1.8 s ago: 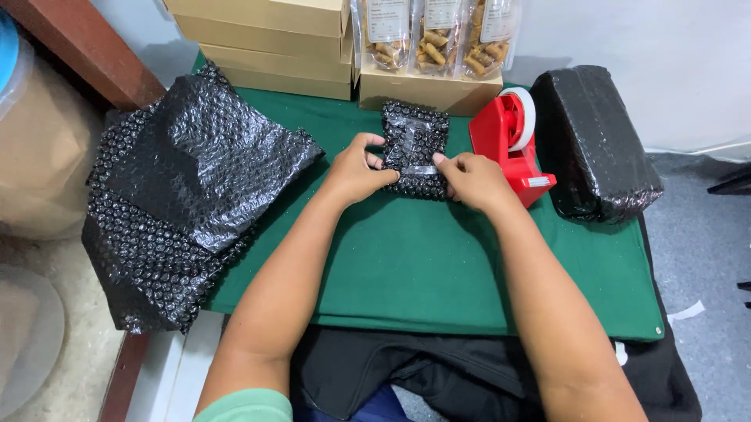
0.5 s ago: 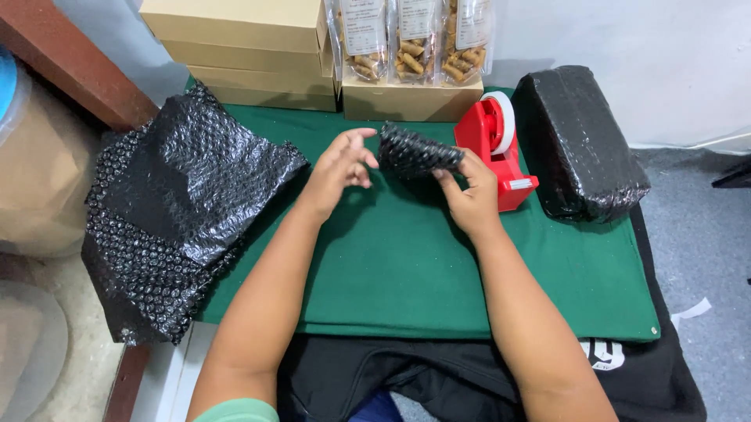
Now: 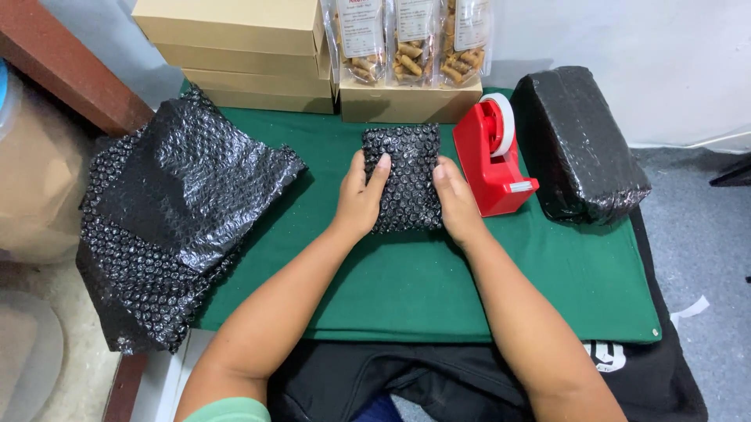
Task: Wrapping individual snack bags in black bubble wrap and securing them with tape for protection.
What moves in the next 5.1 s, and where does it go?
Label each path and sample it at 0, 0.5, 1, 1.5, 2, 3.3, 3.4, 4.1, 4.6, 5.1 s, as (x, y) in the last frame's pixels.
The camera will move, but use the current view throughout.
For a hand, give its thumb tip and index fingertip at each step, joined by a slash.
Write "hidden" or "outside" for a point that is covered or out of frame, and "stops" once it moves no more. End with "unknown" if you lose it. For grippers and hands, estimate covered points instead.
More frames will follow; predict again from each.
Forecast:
small taped black bubble-wrap packet: (404, 178) (410, 180) (403, 194) (405, 198) (424, 166) (394, 130) (401, 131) (441, 99) (456, 94) (453, 98)
left hand: (388, 158)/(383, 147) (398, 165)/(376, 155) (383, 159)/(387, 152) (388, 158)/(384, 153) (407, 172)/(407, 166) (383, 162)/(372, 147) (384, 161)/(373, 147) (407, 136)/(391, 123) (421, 154)/(399, 114) (413, 155)/(406, 127)
right hand: (439, 168)/(435, 158) (449, 167)/(431, 160) (431, 169)/(433, 143) (425, 171)/(419, 161) (441, 163)/(434, 161) (426, 172)/(434, 136) (424, 174)/(439, 136) (424, 177)/(440, 138) (427, 178)/(436, 147) (428, 174)/(434, 144)

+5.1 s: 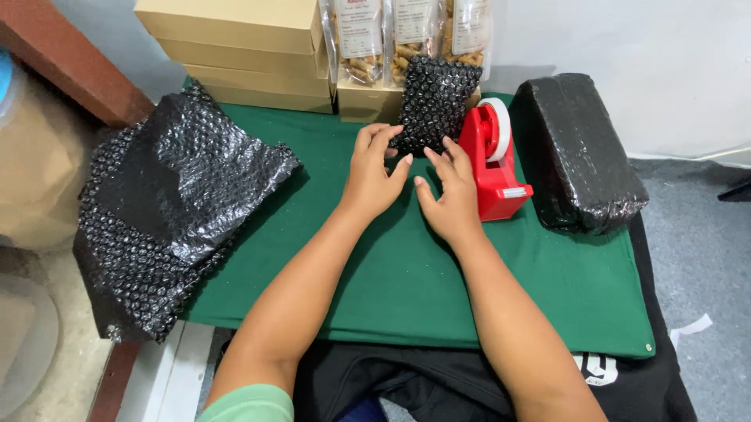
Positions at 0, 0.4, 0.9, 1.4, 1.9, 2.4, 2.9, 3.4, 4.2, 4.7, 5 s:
black bubble wrap sheet: (195, 178) (194, 173) (304, 125) (395, 165) (421, 148) (381, 205) (378, 213) (380, 214) (369, 251) stops
clear snack bag with white label: (467, 29) (467, 29) (467, 29) (467, 29) (467, 29) (467, 29) (467, 29) (467, 29) (467, 29) (478, 9) (480, 31)
left hand: (407, 158)/(400, 130) (301, 189)/(273, 155) (361, 182)/(364, 183) (381, 171)/(387, 143) (375, 178)/(374, 159) (337, 172)/(308, 131) (371, 206)/(368, 171) (374, 190)/(370, 165) (458, 67)/(435, 24) (457, 94)/(435, 38) (416, 90)/(394, 43)
right hand: (421, 177)/(427, 148) (398, 193)/(387, 184) (423, 179)/(409, 163) (405, 190)/(411, 184) (467, 154)/(458, 160) (412, 186)/(428, 170) (380, 221)/(385, 184) (392, 215)/(398, 174) (500, 45)/(512, 21) (512, 21)/(513, 19) (501, 56)/(502, 65)

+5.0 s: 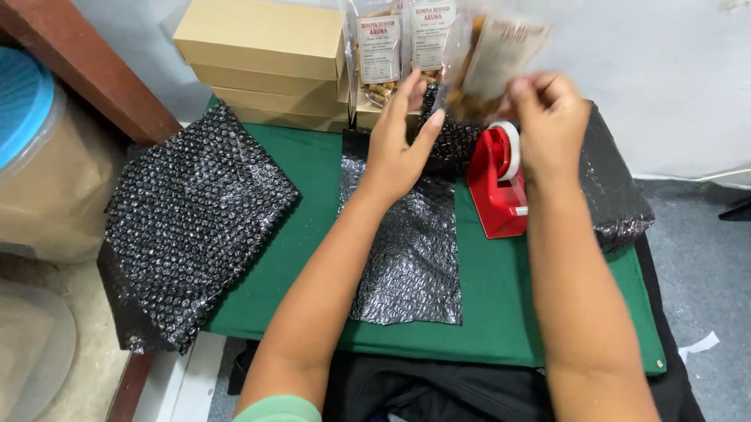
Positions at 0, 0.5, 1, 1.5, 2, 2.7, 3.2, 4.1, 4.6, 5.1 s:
black bubble wrap sheet: (407, 231) (407, 231) (407, 231) (407, 231) (407, 231) (394, 256) (404, 187) stops
clear snack bag with white label: (498, 63) (408, 188) (413, 217) (421, 210) (413, 207) (408, 222) (408, 223) (392, 231) stops
left hand: (439, 115)/(417, 72) (405, 169)/(407, 167) (429, 186)/(423, 192) (417, 186)/(411, 172) (392, 191)/(385, 169) (361, 175)/(366, 165) (351, 151)/(352, 142) (374, 210)/(365, 192) (374, 213)/(359, 195) (390, 208)/(393, 197)
right hand: (515, 85)/(516, 92) (429, 189)/(454, 154) (422, 201)/(429, 170) (435, 190)/(443, 173) (446, 199)/(448, 191) (440, 216)/(444, 201) (444, 216)/(447, 199) (427, 228)/(434, 199) (429, 231)/(435, 207) (389, 289)/(389, 252)

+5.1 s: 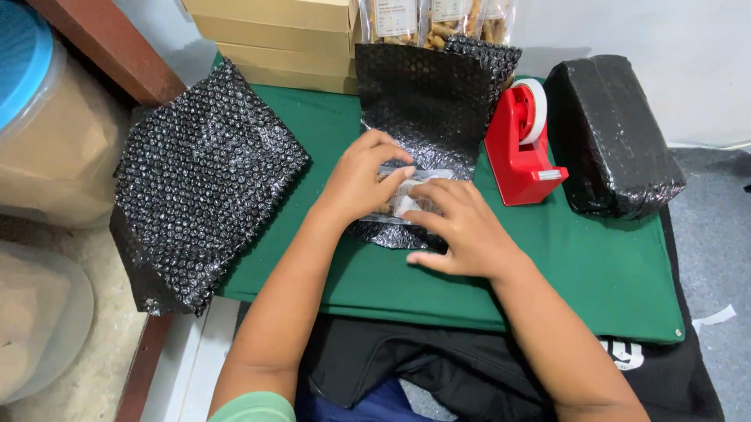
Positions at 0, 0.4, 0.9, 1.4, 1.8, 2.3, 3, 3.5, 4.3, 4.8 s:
black bubble wrap sheet: (419, 147) (418, 140) (423, 138) (423, 141) (421, 148) (417, 151) (416, 154) (411, 159) (408, 189) (418, 176)
clear snack bag with white label: (405, 197) (408, 198) (410, 197) (415, 199) (411, 197) (410, 194) (412, 188) (416, 192) (413, 221) (410, 214)
left hand: (406, 173)/(409, 162) (406, 185)/(410, 180) (404, 240)/(415, 182) (418, 241)/(419, 189) (375, 231)/(385, 212) (377, 225)/(368, 219) (380, 204)/(389, 197) (386, 205)/(393, 194) (379, 248)/(395, 227) (382, 243)/(394, 224)
right hand: (405, 256)/(405, 218) (416, 238)/(402, 209) (422, 220)/(418, 206) (427, 225)/(429, 218) (433, 252)/(438, 227) (448, 218)/(444, 214) (434, 222)/(426, 206) (427, 222)/(414, 196) (440, 219)/(424, 184) (424, 260)/(420, 241)

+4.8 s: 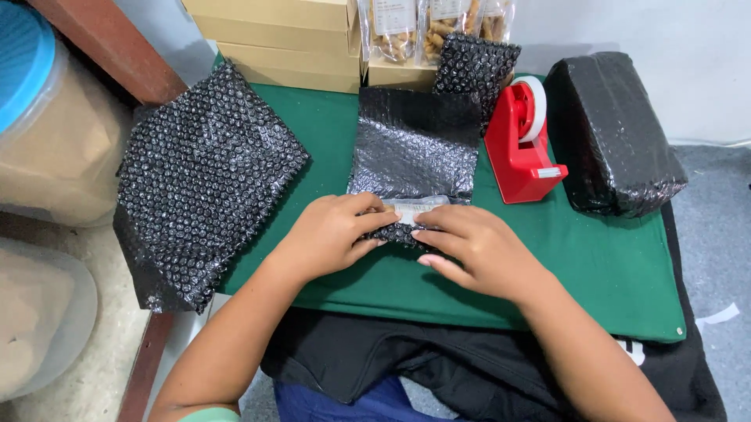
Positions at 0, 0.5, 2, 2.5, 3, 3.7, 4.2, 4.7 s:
black bubble wrap sheet: (413, 173) (416, 171) (429, 205) (436, 203) (426, 198) (413, 204) (388, 190) (402, 184)
left hand: (379, 241)/(391, 222) (383, 203)/(391, 166) (388, 185)/(375, 139) (454, 263)/(438, 196) (392, 241)/(421, 191) (391, 219)/(415, 180) (364, 189)/(379, 151) (383, 179)/(391, 128)
right hand: (421, 257)/(417, 238) (441, 205)/(432, 188) (451, 200)/(458, 213) (453, 205)/(452, 198) (430, 209)/(419, 210) (447, 224)/(449, 224) (409, 207)/(403, 166) (430, 187)/(430, 162)

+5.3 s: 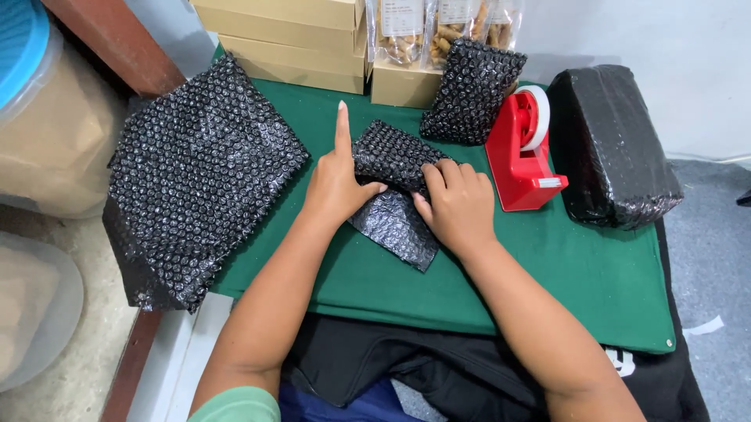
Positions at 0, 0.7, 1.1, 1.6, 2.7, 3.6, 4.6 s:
black bubble wrap sheet: (398, 184) (406, 183) (409, 181) (421, 180) (428, 179) (420, 176) (418, 193)
left hand: (383, 188)/(339, 105) (376, 177)/(387, 161) (389, 195)/(394, 173) (387, 177)/(389, 174) (395, 190)/(394, 179) (393, 177)/(387, 157) (405, 191)/(404, 158)
right hand: (416, 192)/(426, 167) (427, 204)/(428, 166) (430, 200)/(427, 181) (397, 239)/(405, 228) (464, 178)/(468, 176) (453, 170)/(463, 171) (448, 194)/(444, 159)

